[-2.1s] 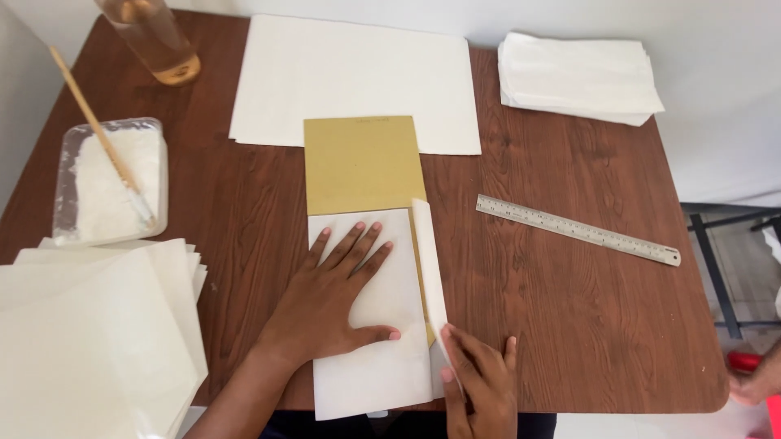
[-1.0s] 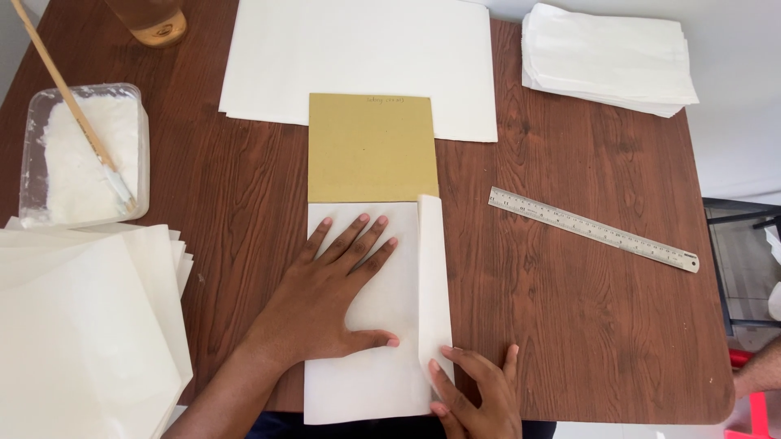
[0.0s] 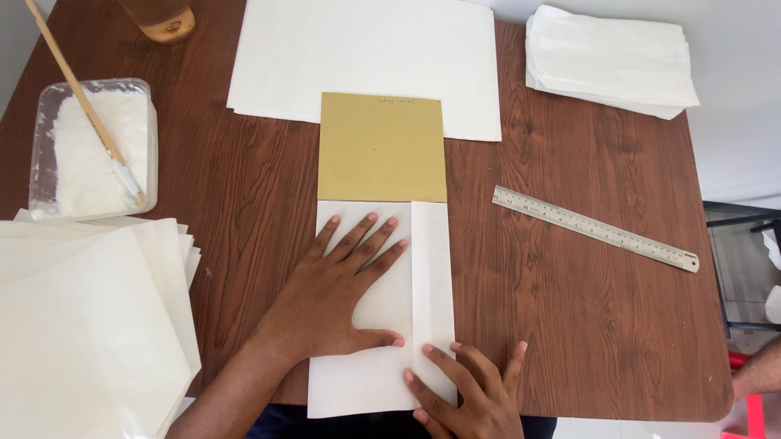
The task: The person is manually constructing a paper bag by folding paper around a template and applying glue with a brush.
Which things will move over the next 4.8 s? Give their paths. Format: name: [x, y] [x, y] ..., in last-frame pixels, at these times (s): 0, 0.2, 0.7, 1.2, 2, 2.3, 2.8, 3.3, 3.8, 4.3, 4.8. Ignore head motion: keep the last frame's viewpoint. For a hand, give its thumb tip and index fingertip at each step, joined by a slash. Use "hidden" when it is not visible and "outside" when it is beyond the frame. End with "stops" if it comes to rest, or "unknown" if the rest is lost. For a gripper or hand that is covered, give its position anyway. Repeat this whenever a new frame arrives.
white folded paper bag: [382, 305] [381, 305] [387, 308] [388, 314] [382, 313] [384, 315] [389, 315] [377, 303] [366, 309] [368, 316] [367, 320]
yellow cardboard template: [382, 148] [382, 148] [382, 148] [382, 148] [382, 148] [382, 148] [382, 148] [393, 149] [385, 169] stops
left hand: [406, 343]/[406, 240] [405, 343]/[405, 241] [408, 345]/[413, 246] [411, 284]/[424, 233] [387, 244]/[412, 211] [400, 242]/[414, 211] [363, 420]/[370, 353] [370, 386]/[370, 351] [321, 347]/[358, 314] [373, 367]/[379, 317] [383, 317]/[365, 330]
right hand: [413, 409]/[407, 375] [451, 415]/[430, 366] [436, 307]/[434, 246] [430, 306]/[427, 246] outside/[402, 381] outside [476, 408]/[477, 382] [468, 357]/[466, 334] [451, 358]/[446, 337] [403, 353]/[398, 351] [406, 338]/[398, 333]

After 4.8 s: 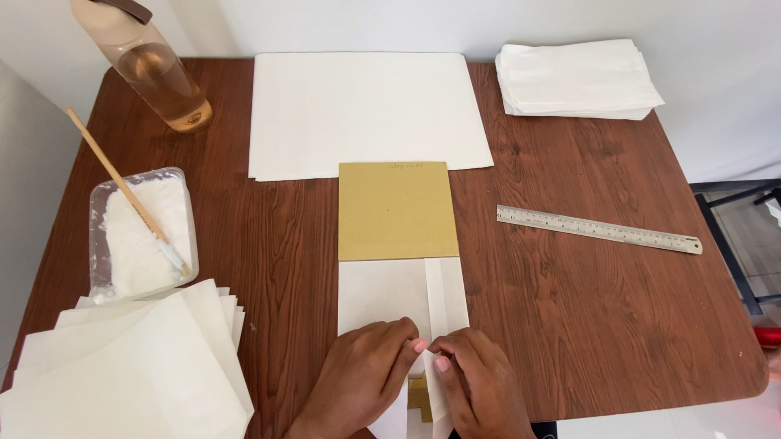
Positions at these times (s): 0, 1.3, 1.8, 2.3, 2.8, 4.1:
white folded paper bag: [404, 345] [401, 339] [402, 343] [405, 346] [403, 346] [436, 358]
yellow cardboard template: [397, 210] [397, 210] [397, 210] [397, 210] [394, 206] [383, 229]
left hand: [419, 340]/[404, 355] [402, 322]/[382, 344] [398, 321]/[393, 334] [393, 314]/[391, 322] [389, 317]/[402, 309] [417, 354]/[424, 327]
right hand: [443, 357]/[434, 354] [425, 332]/[427, 350] [410, 329]/[415, 336] [413, 323]/[421, 321] [413, 404]/[413, 357] [477, 420]/[436, 394]

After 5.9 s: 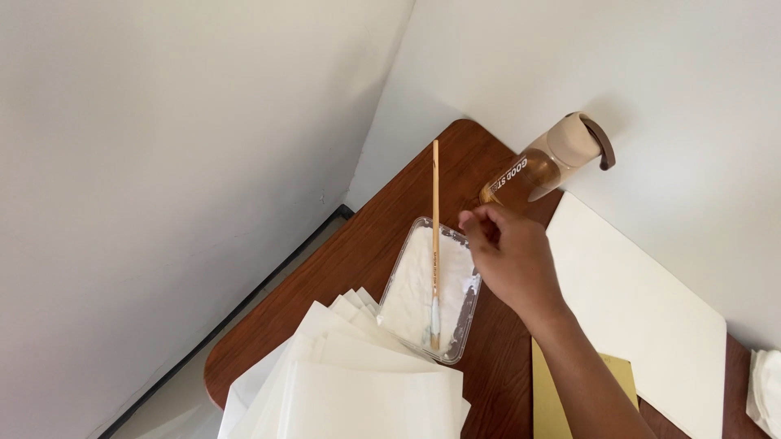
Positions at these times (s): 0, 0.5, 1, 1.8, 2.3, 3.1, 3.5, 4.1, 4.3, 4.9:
wooden glue brush: [436, 244] [477, 221] [752, 388] outside outside outside outside outside outside outside
right hand: [457, 216]/[457, 232] [478, 209]/[470, 211] outside/[780, 387] outside outside outside outside outside outside outside

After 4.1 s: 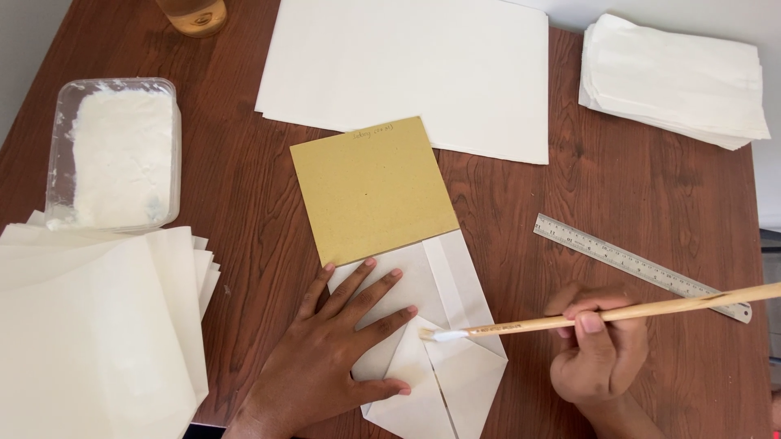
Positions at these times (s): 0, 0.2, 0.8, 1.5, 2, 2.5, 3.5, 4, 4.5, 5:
white folded paper bag: [419, 334] [420, 333] [420, 332] [421, 332] [422, 332] [422, 335] hidden hidden [411, 334] [402, 367]
wooden glue brush: [610, 315] [617, 323] [613, 338] [612, 327] [622, 319] [616, 306] outside [100, 96] stops
right hand: [592, 312]/[574, 318] [618, 313]/[603, 320] [611, 332]/[595, 335] [593, 322]/[577, 323] [624, 313]/[605, 316] [608, 309]/[586, 314] [45, 0]/[84, 23] [106, 142]/[131, 104] [445, 385]/[440, 370] [396, 435]/[395, 394]

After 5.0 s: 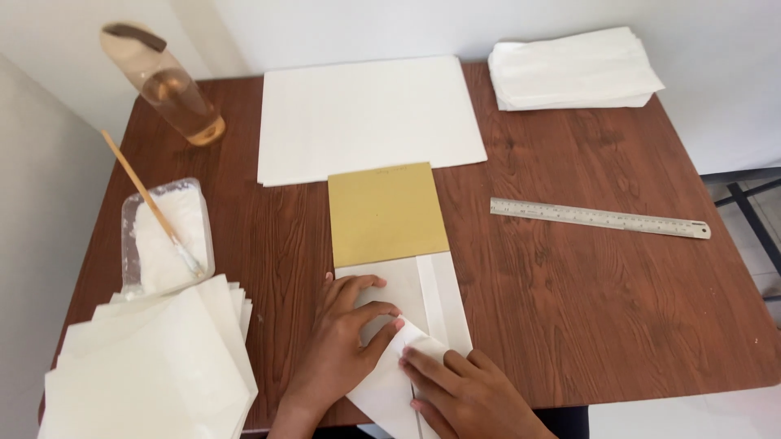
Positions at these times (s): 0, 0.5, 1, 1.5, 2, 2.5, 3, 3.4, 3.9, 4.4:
left hand: [396, 324]/[397, 321] [392, 349]/[392, 342] [374, 351]/[375, 356] [368, 359]/[373, 351] [365, 350]/[367, 353] [402, 324]/[402, 333] [404, 322]/[407, 330] [406, 328]/[407, 335] [406, 341]/[407, 345] [408, 345]/[409, 348]
right hand: [413, 400]/[404, 367] [407, 407]/[402, 366] [418, 364]/[418, 350] [420, 359]/[414, 356] [424, 350]/[426, 334] [415, 389]/[408, 371] [376, 425]/[408, 362] [377, 428]/[406, 365] [386, 432]/[403, 375] [394, 427]/[422, 362]

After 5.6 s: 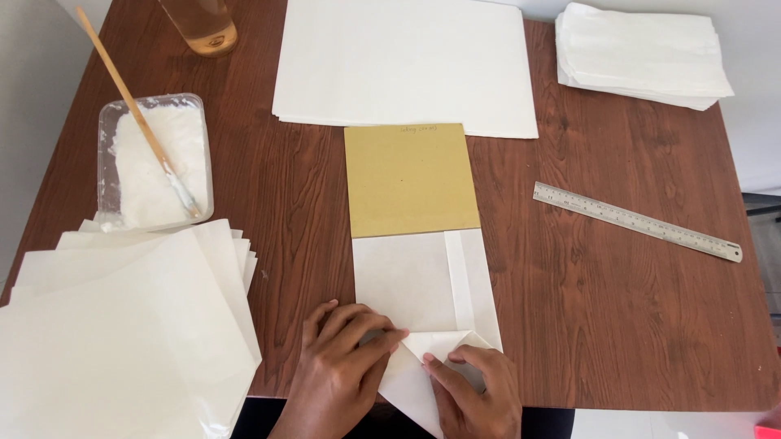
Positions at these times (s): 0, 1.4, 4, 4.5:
yellow cardboard template: [411, 179] [399, 183] outside outside
wooden glue brush: [139, 115] [139, 115] [117, 116] outside
left hand: [391, 342]/[404, 334] [408, 369]/[401, 351] unknown
right hand: [437, 362]/[428, 356] [449, 376]/[442, 367] [59, 65]/[108, 84] outside

